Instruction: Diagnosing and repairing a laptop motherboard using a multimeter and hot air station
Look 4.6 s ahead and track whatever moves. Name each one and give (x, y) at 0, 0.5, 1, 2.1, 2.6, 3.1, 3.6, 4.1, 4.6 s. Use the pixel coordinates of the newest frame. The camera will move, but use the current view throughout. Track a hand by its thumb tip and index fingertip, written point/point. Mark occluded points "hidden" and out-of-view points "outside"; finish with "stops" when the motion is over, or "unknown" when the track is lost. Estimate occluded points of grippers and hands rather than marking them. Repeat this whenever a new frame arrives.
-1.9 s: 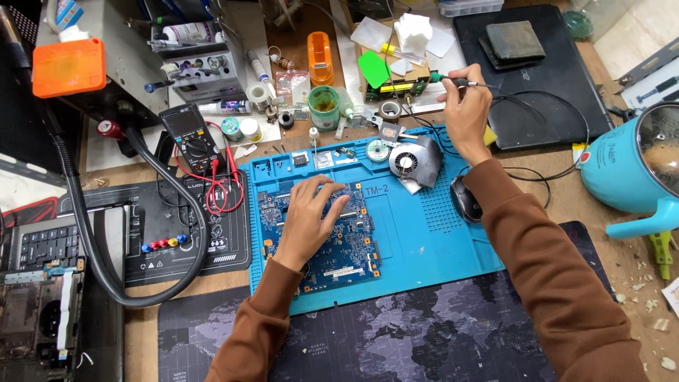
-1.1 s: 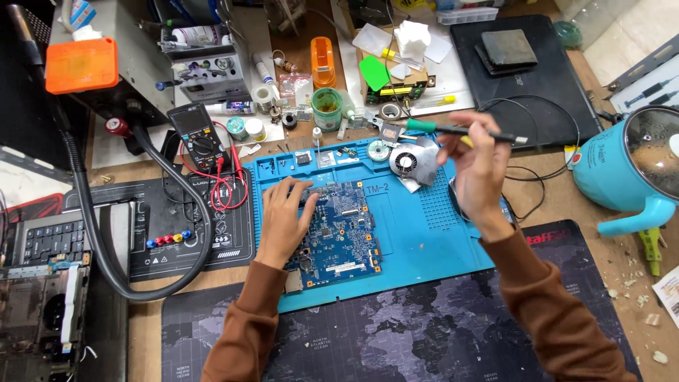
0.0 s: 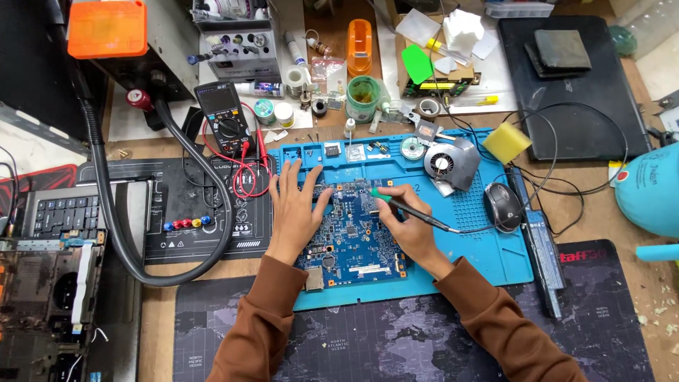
green and black soldering iron: (408, 210) (404, 228) (403, 228) (402, 227) stops
yellow sponge: (506, 142) (488, 153) stops
right hand: (382, 199)/(379, 190) (376, 211)/(376, 205) stops

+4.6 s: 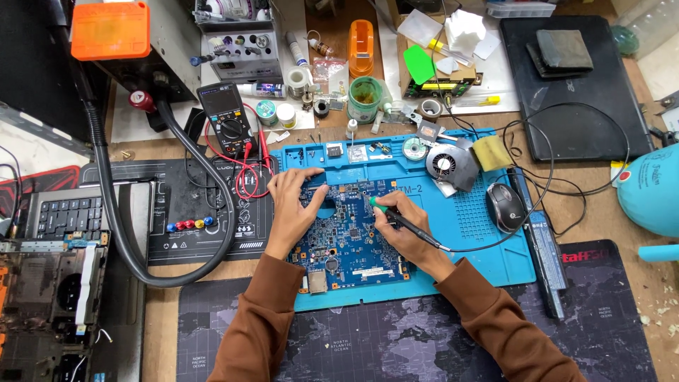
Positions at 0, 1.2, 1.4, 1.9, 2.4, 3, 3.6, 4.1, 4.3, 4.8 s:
green and black soldering iron: (404, 223) (404, 224) (405, 223) (406, 224) (408, 219) (410, 223) (399, 208) (418, 215) (429, 224) (429, 224)
right hand: (376, 207)/(377, 204) (376, 207)/(376, 204) (376, 207)/(377, 203) (378, 207)/(378, 204) (379, 205)/(379, 203) (381, 206)/(381, 203) (385, 194)/(391, 189) (408, 205)/(406, 201) (421, 218)/(420, 211) (422, 223)/(423, 215)

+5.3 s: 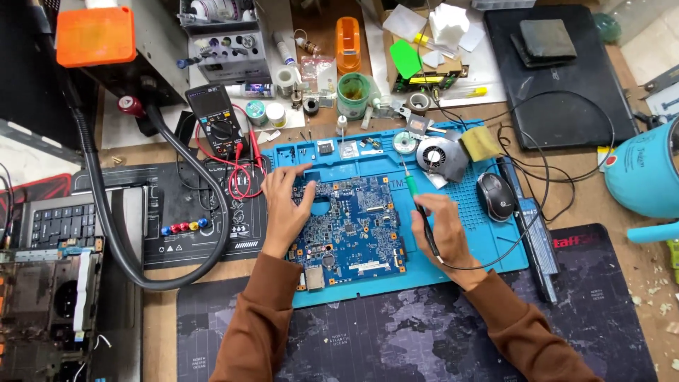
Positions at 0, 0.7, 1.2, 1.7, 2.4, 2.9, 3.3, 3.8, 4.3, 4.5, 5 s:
green and black soldering iron: (421, 212) (425, 203) (413, 220) (410, 222) (418, 216) (467, 180) (521, 95) (488, 77) (483, 77) stops
left hand: (313, 182)/(312, 168) (314, 180)/(318, 166) (314, 181)/(319, 166) (315, 181)/(320, 166) (316, 182)/(317, 169) (350, 189)/(351, 174) (415, 182)/(418, 165) (423, 169)/(426, 158) (433, 171)/(438, 160) (427, 173)/(432, 161) (373, 192)/(377, 182)
right hand: (412, 211)/(413, 199) (392, 197)/(394, 189) (381, 207)/(387, 203) (380, 206)/(386, 203) (389, 204)/(395, 201) (453, 169)/(455, 164) (516, 91)/(518, 87) (485, 75)/(488, 71) (476, 77)/(486, 75) (472, 90)/(493, 77) (407, 190)/(411, 179)

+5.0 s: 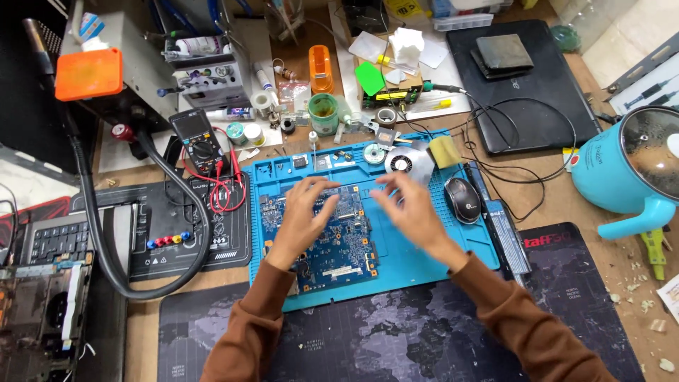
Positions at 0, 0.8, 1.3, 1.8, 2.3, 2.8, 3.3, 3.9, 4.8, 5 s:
left hand: (336, 197)/(340, 188) (283, 210)/(280, 194) (284, 213)/(281, 196) (280, 213)/(277, 197) (275, 214)/(274, 197) (253, 204)/(261, 191) (234, 173)/(243, 167) (230, 173)/(238, 167) stops
right hand: (368, 193)/(373, 184) (365, 219)/(362, 209) (365, 221)/(362, 212) (365, 220)/(362, 213) (363, 223)/(359, 217) (357, 221)/(356, 212) (285, 161)/(283, 152) (215, 99)/(199, 69) (209, 78)/(208, 74) (206, 78)/(206, 75)

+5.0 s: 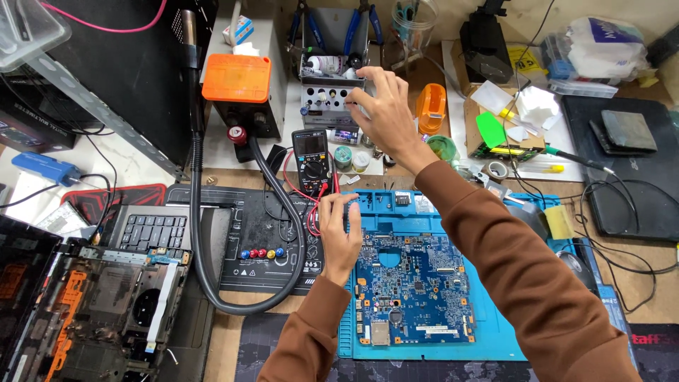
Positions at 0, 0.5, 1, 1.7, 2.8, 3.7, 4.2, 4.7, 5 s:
black tweezers: hidden (375, 109) (393, 209) (389, 200) (328, 216) (334, 228) (374, 231) (462, 240) (489, 255)
black hot air gun with hose: (192, 64) (192, 64) (192, 64) (192, 64) (174, 64) (191, 93) (181, 96) (368, 203) (434, 250)
left hand: (353, 205)/(357, 197) (354, 205)/(359, 198) (351, 204)/(355, 199) (310, 209)/(318, 209) (184, 102)/(172, 102) (195, 122)/(192, 129) (185, 138)/(167, 132) (333, 236)/(336, 210) (405, 264)/(416, 240)
right hand: (349, 105)/(352, 102) (380, 111)/(379, 111) (403, 193)/(405, 188) (381, 206)/(382, 200) (332, 225)/(323, 215) (329, 235)/(320, 225) (371, 231)/(359, 220) (432, 249)/(438, 231) (465, 264)/(467, 241)

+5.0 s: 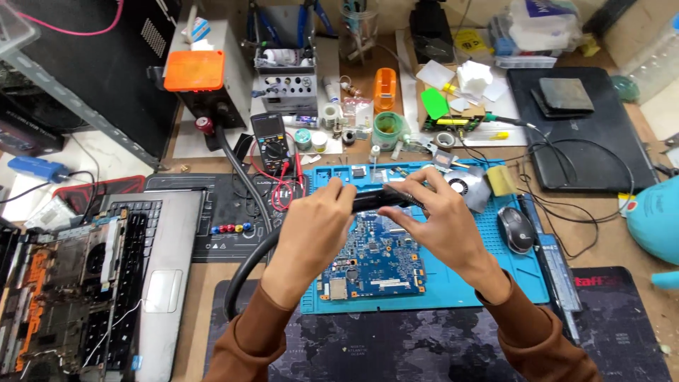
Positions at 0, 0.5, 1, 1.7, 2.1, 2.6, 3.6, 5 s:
black tweezers: (405, 195) (414, 209) (415, 207) (450, 188) (472, 184) (397, 209) (417, 204) (411, 228)
black hot air gun with hose: (366, 199) (401, 210) (403, 209) (445, 186) (442, 177) (373, 210) (301, 204) (267, 203)
left hand: (345, 216)/(352, 194) (358, 223)/(376, 204) (359, 224)/(376, 203) (331, 199)/(322, 177) (295, 201)/(261, 174) (356, 210)/(366, 188) (295, 191)/(292, 189) (250, 188)/(248, 188)
right hand: (387, 206)/(386, 185) (403, 218)/(401, 196) (402, 217)/(399, 197) (418, 192)/(431, 172) (433, 176)/(445, 165) (359, 214)/(367, 203) (404, 207)/(396, 206) (405, 227)/(412, 214)

